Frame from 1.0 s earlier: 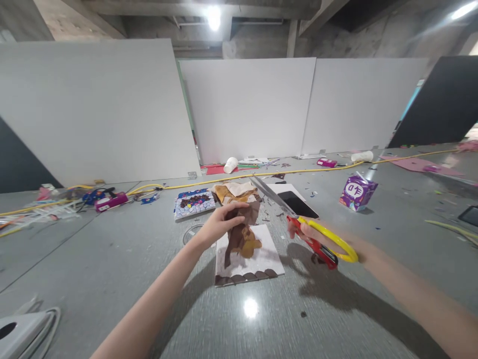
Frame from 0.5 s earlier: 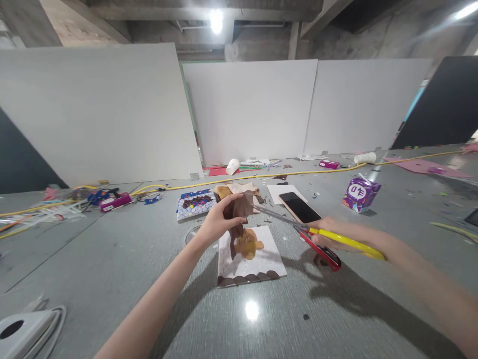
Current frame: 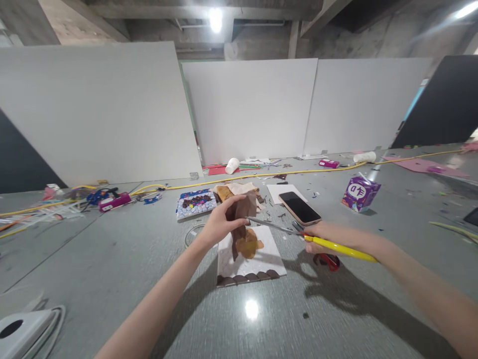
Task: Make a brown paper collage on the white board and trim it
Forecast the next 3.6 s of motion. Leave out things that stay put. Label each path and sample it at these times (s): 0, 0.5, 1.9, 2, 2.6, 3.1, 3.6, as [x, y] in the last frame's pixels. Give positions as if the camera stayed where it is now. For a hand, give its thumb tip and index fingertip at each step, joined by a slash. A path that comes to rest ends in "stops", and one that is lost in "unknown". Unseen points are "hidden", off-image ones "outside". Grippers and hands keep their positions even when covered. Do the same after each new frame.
large red and yellow scissors: [307, 234] [304, 238] hidden hidden [308, 220] [302, 219] [299, 220]
dark brown paper sheet: [241, 217] [246, 222] [242, 222] [241, 222] [242, 231] [261, 264] [264, 263]
left hand: [248, 221]/[248, 198] [253, 228]/[255, 203] [245, 221]/[248, 201] [244, 221]/[248, 201] [240, 234]/[255, 217] [256, 263]/[281, 250] [258, 267]/[284, 254]

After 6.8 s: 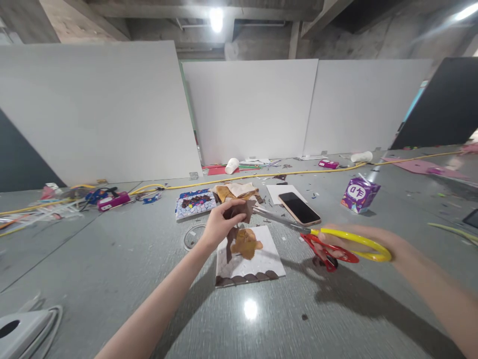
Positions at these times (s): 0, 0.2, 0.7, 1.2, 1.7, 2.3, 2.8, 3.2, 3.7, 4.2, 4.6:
large red and yellow scissors: [311, 232] [309, 234] [309, 234] [308, 235] [306, 235] [306, 237] [316, 216] [312, 217] [312, 215] [290, 218] [289, 209]
small red and black scissors: [323, 255] [323, 257] [324, 258] [324, 258] [325, 259] [324, 259] [317, 248] [317, 247] [317, 247] [324, 260] [329, 270]
dark brown paper sheet: [238, 217] [238, 217] [239, 217] [244, 220] [244, 220] [244, 220] [249, 234] [268, 260] [264, 254] [263, 229] [256, 225]
left hand: [245, 215]/[246, 204] [246, 216]/[246, 204] [247, 217]/[246, 203] [252, 222]/[253, 207] [251, 222]/[252, 207] [250, 223]/[251, 207] [256, 239]/[263, 224] [269, 266]/[288, 257] [266, 245]/[278, 240] [269, 238]/[272, 216] [264, 234]/[265, 219]

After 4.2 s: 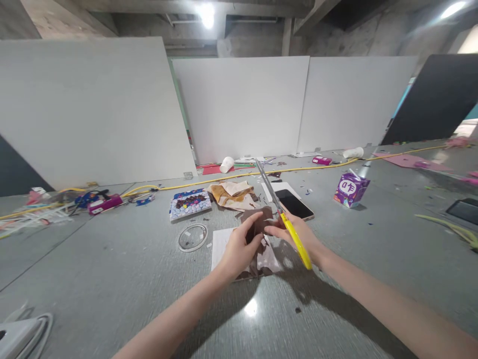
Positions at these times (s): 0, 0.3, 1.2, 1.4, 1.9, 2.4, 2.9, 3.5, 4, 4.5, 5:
large red and yellow scissors: [283, 215] [278, 207] [280, 207] [280, 208] [278, 210] [293, 208] [289, 226] [288, 231] [287, 230] [295, 215] [284, 236]
small red and black scissors: [314, 255] [319, 264] [317, 259] [317, 257] [317, 260] [307, 244] [312, 249] [314, 250] [314, 251] [310, 245] [312, 238]
dark brown paper sheet: [256, 227] [248, 224] [252, 247] [264, 250] [264, 252] [234, 221] [235, 224] [243, 236] [244, 237] [234, 231] [232, 218]
left hand: [262, 235]/[265, 214] [258, 232]/[258, 217] [265, 241]/[265, 224] [261, 231]/[266, 233] [262, 241]/[268, 232] [233, 211]/[234, 202] [233, 213]/[235, 204] [239, 222]/[246, 214] [241, 225]/[246, 215] [232, 215]/[233, 205] [225, 207]/[223, 198]
right hand: [266, 230]/[271, 227] [265, 221]/[277, 219] [267, 218]/[279, 215] [268, 220]/[280, 214] [263, 221]/[276, 218] [291, 215]/[297, 222] [288, 237]/[299, 232] [285, 240]/[302, 235] [284, 239]/[302, 236] [291, 219]/[308, 223] [280, 238]/[286, 239]

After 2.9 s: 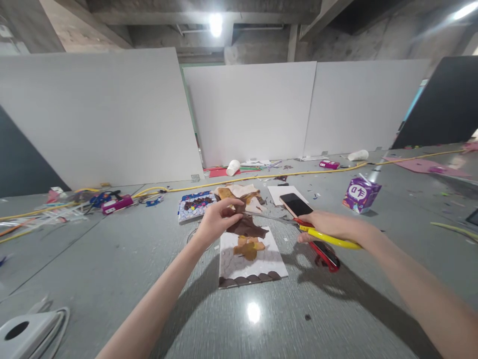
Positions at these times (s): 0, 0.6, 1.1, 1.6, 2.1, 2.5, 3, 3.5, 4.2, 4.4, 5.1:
large red and yellow scissors: [303, 228] [303, 233] [301, 232] [308, 218] [295, 239] [292, 242] [289, 245] [284, 247] stops
small red and black scissors: [323, 254] [324, 255] [324, 256] [320, 250] [322, 243] [315, 241] [318, 244] [317, 245] [249, 194] [241, 195] [244, 209]
dark brown paper sheet: [245, 225] [253, 238] [253, 239] [243, 233] [241, 220] [244, 208] [245, 207] [238, 218] stops
small brown paper piece: hidden hidden hidden hidden hidden hidden hidden [259, 242] [265, 255] [257, 250] [250, 246]
left hand: [242, 215]/[244, 206] [248, 224]/[255, 217] [249, 227]/[254, 218] [241, 217]/[242, 207] [234, 209]/[231, 201] [235, 200]/[231, 192] [235, 193]/[231, 189] [259, 266]/[265, 246] [263, 281]/[275, 260] [256, 274]/[265, 256] [252, 262]/[256, 250]
right hand: [298, 241]/[309, 236] [294, 244]/[312, 239] [293, 242]/[311, 240] [300, 223]/[317, 228] [288, 242]/[294, 244] [289, 245]/[293, 249] [287, 248]/[290, 254] [321, 248]/[317, 242] [251, 203]/[254, 196] [239, 201]/[241, 195] [269, 221]/[274, 220]

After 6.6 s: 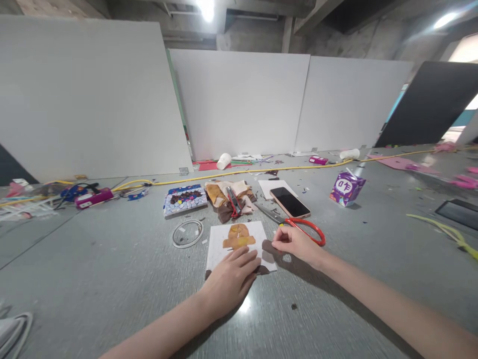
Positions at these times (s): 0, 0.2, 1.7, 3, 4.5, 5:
small brown paper piece: [267, 247] [266, 251] [272, 264] [267, 266] [263, 265] [264, 257]
left hand: [255, 274]/[266, 263] [251, 273]/[265, 269] [252, 285]/[271, 282] [253, 284]/[264, 282] [253, 286]/[263, 277] [249, 276]/[255, 262]
right hand: [271, 245]/[276, 244] [270, 250]/[268, 249] [266, 280]/[262, 273] [266, 268]/[267, 265] [265, 269]/[265, 268] [265, 255]/[268, 252]

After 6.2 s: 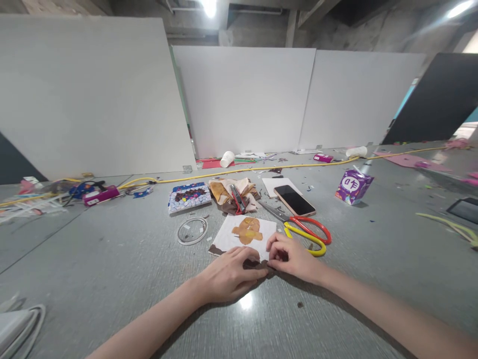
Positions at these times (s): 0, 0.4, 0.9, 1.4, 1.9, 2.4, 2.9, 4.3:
small brown paper piece: [261, 263] [257, 243] [256, 239] [249, 233] [248, 222] [247, 197] [246, 197] [244, 198]
left hand: [258, 282]/[270, 277] [266, 252]/[266, 237] [256, 239]/[257, 239] [251, 236]/[252, 233] [252, 221]/[249, 222] [251, 199]/[245, 200] [250, 199]/[247, 200] [247, 196]/[243, 201]
right hand: [269, 264]/[274, 266] [263, 239]/[264, 242] [268, 234]/[266, 240] [299, 234]/[297, 227] [296, 219]/[300, 216] [284, 225]/[287, 230] [278, 233]/[285, 237] [276, 227]/[292, 244]

